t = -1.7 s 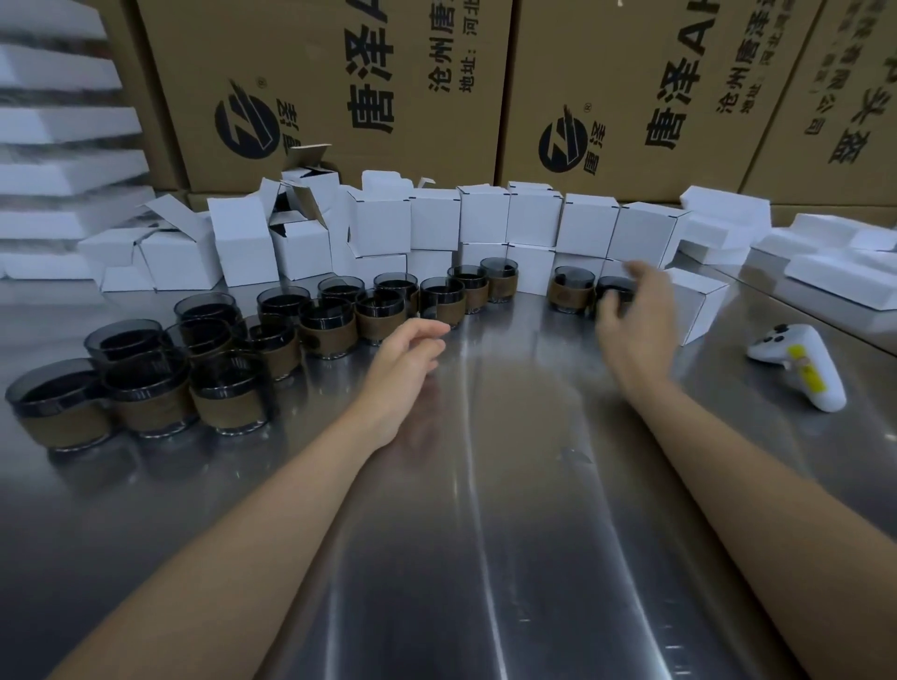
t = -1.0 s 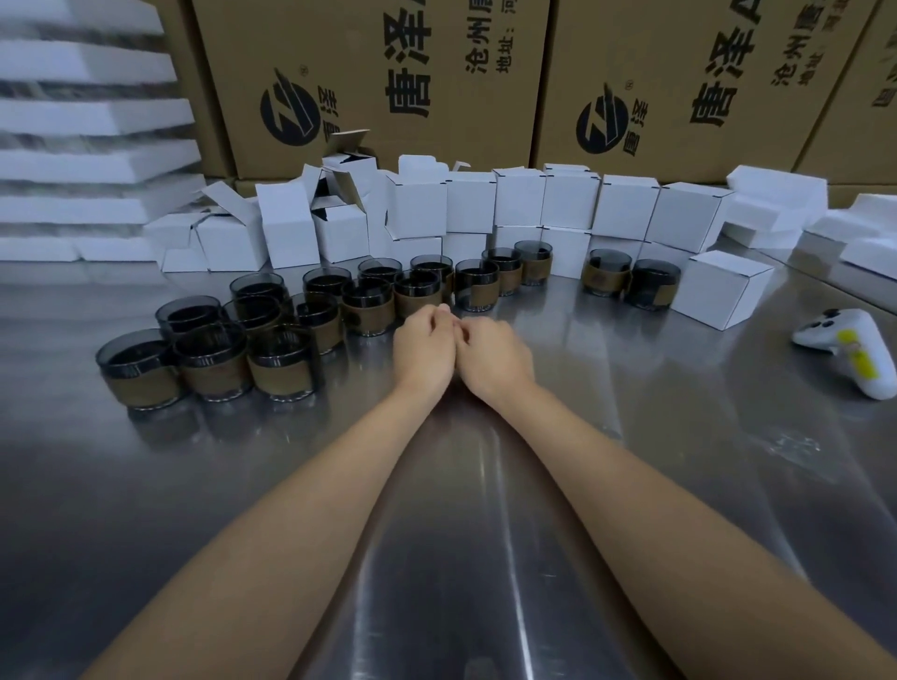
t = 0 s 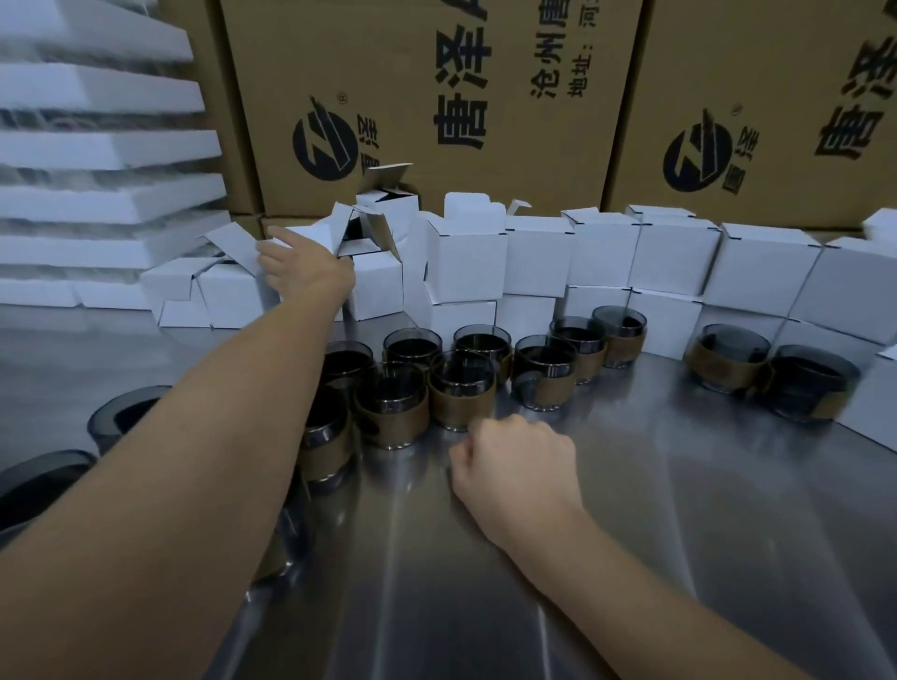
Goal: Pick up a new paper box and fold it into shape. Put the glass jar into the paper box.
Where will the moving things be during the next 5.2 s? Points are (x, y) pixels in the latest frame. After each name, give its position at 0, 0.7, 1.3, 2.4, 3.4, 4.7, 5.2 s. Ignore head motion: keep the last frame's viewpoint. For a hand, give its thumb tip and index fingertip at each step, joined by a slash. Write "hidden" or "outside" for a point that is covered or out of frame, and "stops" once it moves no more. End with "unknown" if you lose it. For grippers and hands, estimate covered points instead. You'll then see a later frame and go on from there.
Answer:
small white paper box: (306, 250) (322, 170) (626, 545) (564, 562) (589, 505) (616, 488) (593, 486)
dark glass jar with brown sleeve: (809, 384) (809, 384) (809, 384) (809, 384) (809, 384) (728, 415) (682, 452)
left hand: (345, 257)/(264, 229) (359, 145)/(239, 132) (576, 450)/(517, 355) (577, 442)/(492, 362) (481, 434)/(498, 394) (580, 458)/(513, 392) (562, 455)/(489, 391)
right hand: (458, 428)/(476, 450) (486, 433)/(507, 482) (652, 410)/(645, 372) (590, 436)/(594, 408) (590, 496)/(634, 430) (739, 440)/(725, 363) (728, 430)/(718, 399)

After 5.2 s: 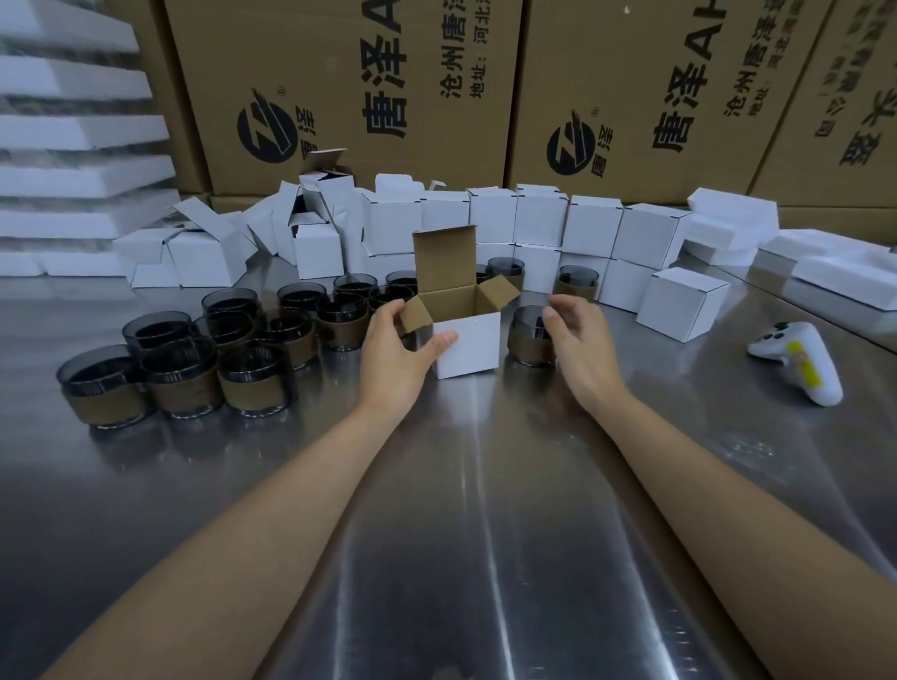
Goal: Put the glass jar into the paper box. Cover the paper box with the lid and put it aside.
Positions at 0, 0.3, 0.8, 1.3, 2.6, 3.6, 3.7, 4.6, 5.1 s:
small white paper box: (464, 336) (463, 337) (496, 359) (489, 354) (486, 357) (482, 357) (482, 357) (702, 227) (698, 255)
dark glass jar with brown sleeve: (533, 336) (538, 327) (513, 271) (487, 321) hidden hidden hidden hidden hidden
left hand: (451, 329)/(408, 300) (448, 328)/(410, 300) (484, 345)/(449, 306) (481, 344)/(451, 309) (454, 321)/(454, 305) (463, 325)/(465, 313) (454, 325)/(464, 316) (443, 319)/(458, 319) (440, 327)/(467, 331)
right hand: (548, 311)/(547, 298) (532, 318)/(544, 323) (496, 291)/(515, 294) (486, 312)/(500, 334) (508, 320)/(517, 297) (505, 313)/(486, 314) (501, 322)/(482, 319) (684, 221)/(739, 201) (685, 249)/(729, 232)

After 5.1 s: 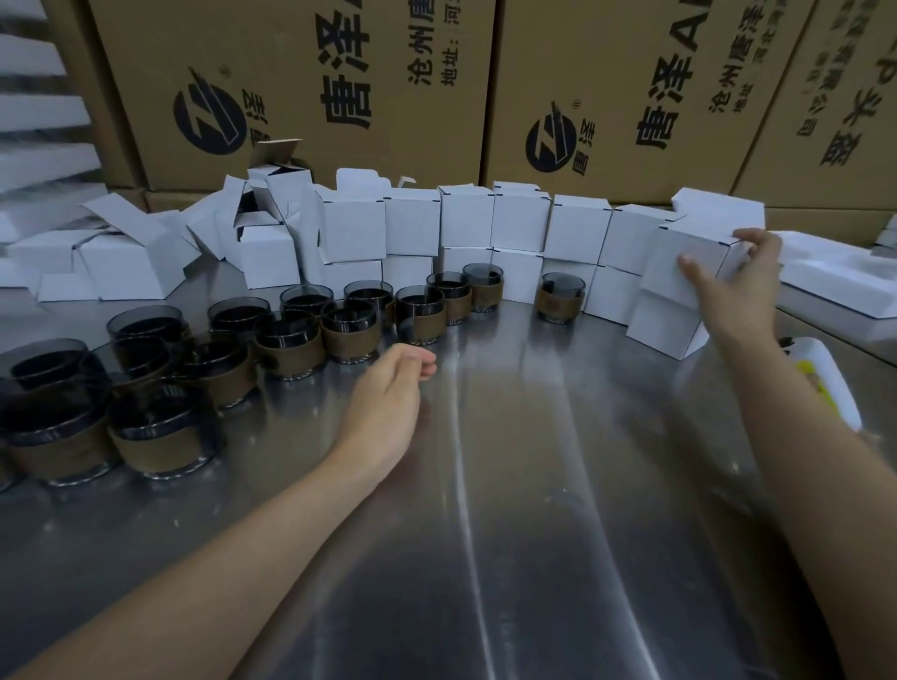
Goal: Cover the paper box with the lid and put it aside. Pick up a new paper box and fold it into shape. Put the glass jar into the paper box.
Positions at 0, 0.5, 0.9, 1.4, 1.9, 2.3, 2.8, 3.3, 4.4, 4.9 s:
small white paper box: hidden hidden (287, 227) (287, 227) (301, 218) (301, 215) (288, 218) (324, 202) (423, 383) (426, 383)
left hand: (405, 352)/(437, 358) (379, 346)/(407, 352) (370, 355)/(374, 394) (309, 239)/(320, 258) (299, 247)/(315, 235) (300, 244)/(320, 230) (276, 231)/(257, 197) (346, 191)/(286, 159) (361, 339)/(359, 305) (438, 339)/(384, 317)
right hand: (683, 257)/(730, 238) (465, 288)/(478, 321) (395, 355)/(415, 388) (391, 351)/(408, 371) (379, 352)/(402, 374) (373, 350)/(400, 375) (374, 349)/(399, 374) (438, 320)/(450, 359) (493, 337)/(475, 318) (459, 332)/(458, 386)

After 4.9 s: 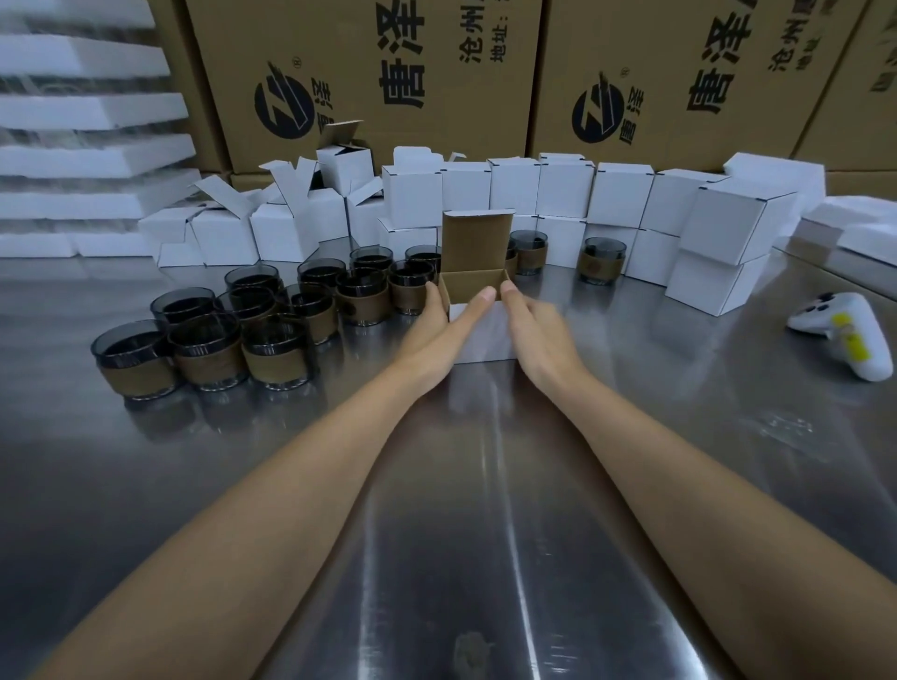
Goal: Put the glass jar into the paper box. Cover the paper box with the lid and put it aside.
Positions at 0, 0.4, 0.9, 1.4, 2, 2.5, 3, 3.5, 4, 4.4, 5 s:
small white paper box: (479, 322) (490, 323) (495, 323) (473, 314) (485, 324) (496, 336) stops
dark glass jar with brown sleeve: (601, 261) (601, 261) (595, 260) (557, 295) (538, 231) (500, 273) (486, 300) (490, 299) (490, 299) hidden hidden
left hand: (490, 284)/(442, 272) (499, 302)/(475, 283) (506, 298)/(473, 282) (486, 289)/(413, 271) (497, 298)/(439, 273) (507, 313)/(486, 292) (511, 311)/(485, 287) (443, 267)/(419, 258) (457, 283)/(468, 262) (462, 299)/(489, 293) (475, 291)/(480, 274)
right hand: (508, 282)/(506, 327) (590, 282)/(577, 300) (592, 263)/(602, 255) (558, 290)/(561, 287) (557, 237)/(563, 228) (503, 295)/(508, 284) (505, 295)/(492, 310) (575, 266)/(553, 258) (526, 283)/(500, 284) (520, 295)/(516, 279) (505, 297)/(504, 287)

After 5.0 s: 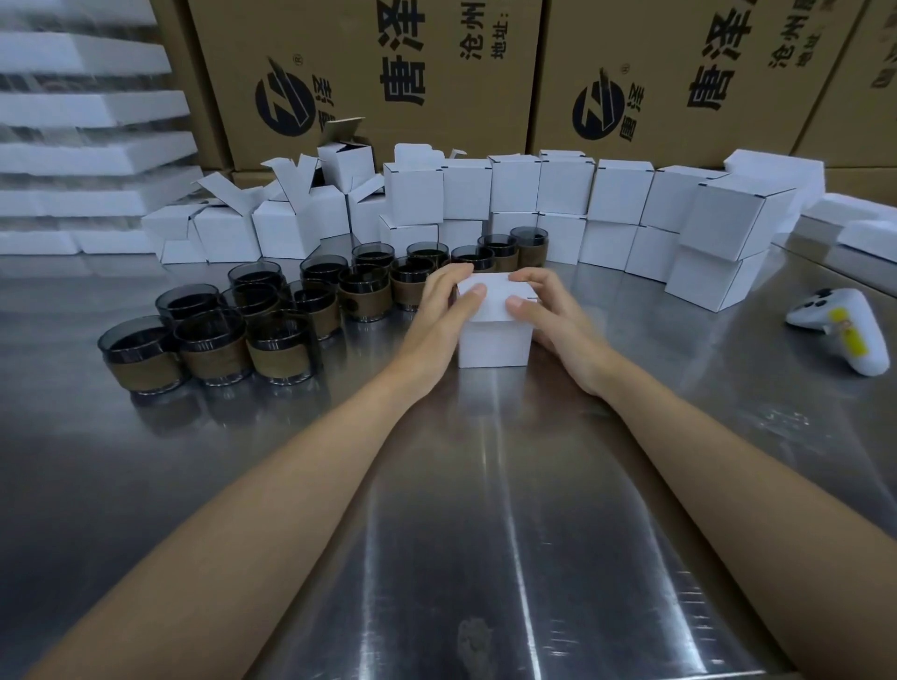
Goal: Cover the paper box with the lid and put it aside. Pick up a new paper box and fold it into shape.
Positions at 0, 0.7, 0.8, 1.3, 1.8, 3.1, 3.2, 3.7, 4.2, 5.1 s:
small white paper box: (495, 327) (495, 328) (495, 326) (495, 323) (601, 274) (638, 261) stops
left hand: (476, 286)/(482, 270) (478, 300)/(492, 280) (477, 302)/(500, 279) (470, 297)/(488, 267) (448, 301)/(446, 276) (458, 303)/(485, 299) (460, 304)/(485, 299) (457, 302)/(471, 309) (448, 299)/(462, 298) (328, 193)/(298, 182)
right hand: (506, 293)/(505, 282) (505, 304)/(497, 291) (504, 306)/(499, 294) (517, 293)/(510, 281) (605, 272)/(629, 252) (609, 293)/(599, 291) (593, 284)/(584, 284) (474, 300)/(471, 327) (474, 298)/(477, 329) (437, 316)/(456, 337)

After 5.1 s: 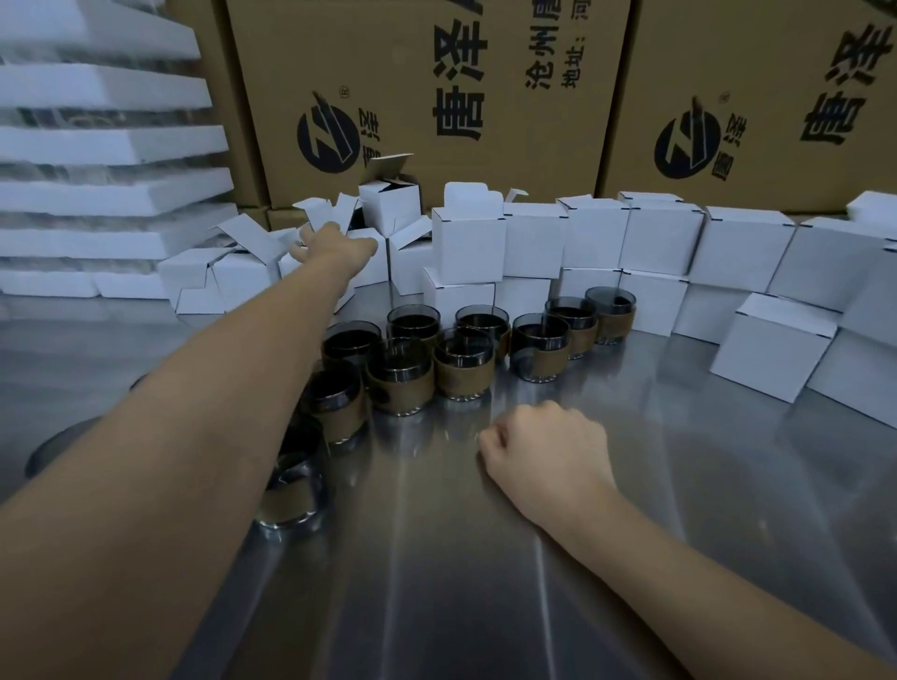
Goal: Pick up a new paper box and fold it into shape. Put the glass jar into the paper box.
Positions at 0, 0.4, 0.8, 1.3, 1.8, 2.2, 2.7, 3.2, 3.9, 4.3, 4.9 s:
small white paper box: (317, 266) (327, 218) (548, 351) (549, 448) (539, 484) (545, 475) (549, 454) (569, 485) (584, 493) (601, 488) (586, 456)
left hand: (365, 243)/(332, 229) (357, 208)/(338, 172) (485, 267)/(511, 197) (480, 407)/(506, 360) (545, 396)/(530, 360) (465, 360)/(513, 365) (498, 371)/(529, 376) (508, 403)/(554, 415) (552, 413)/(537, 397) (625, 501)/(547, 361) (600, 472)/(535, 356)
right hand: (494, 416)/(519, 448) (491, 416)/(519, 453) (643, 395)/(626, 423) (591, 413)/(596, 344) (561, 402)/(567, 368) (634, 385)/(629, 343) (616, 390)/(598, 449) (657, 418)/(639, 345) (672, 374)/(603, 361) (666, 362)/(608, 392) (613, 319)/(616, 295)

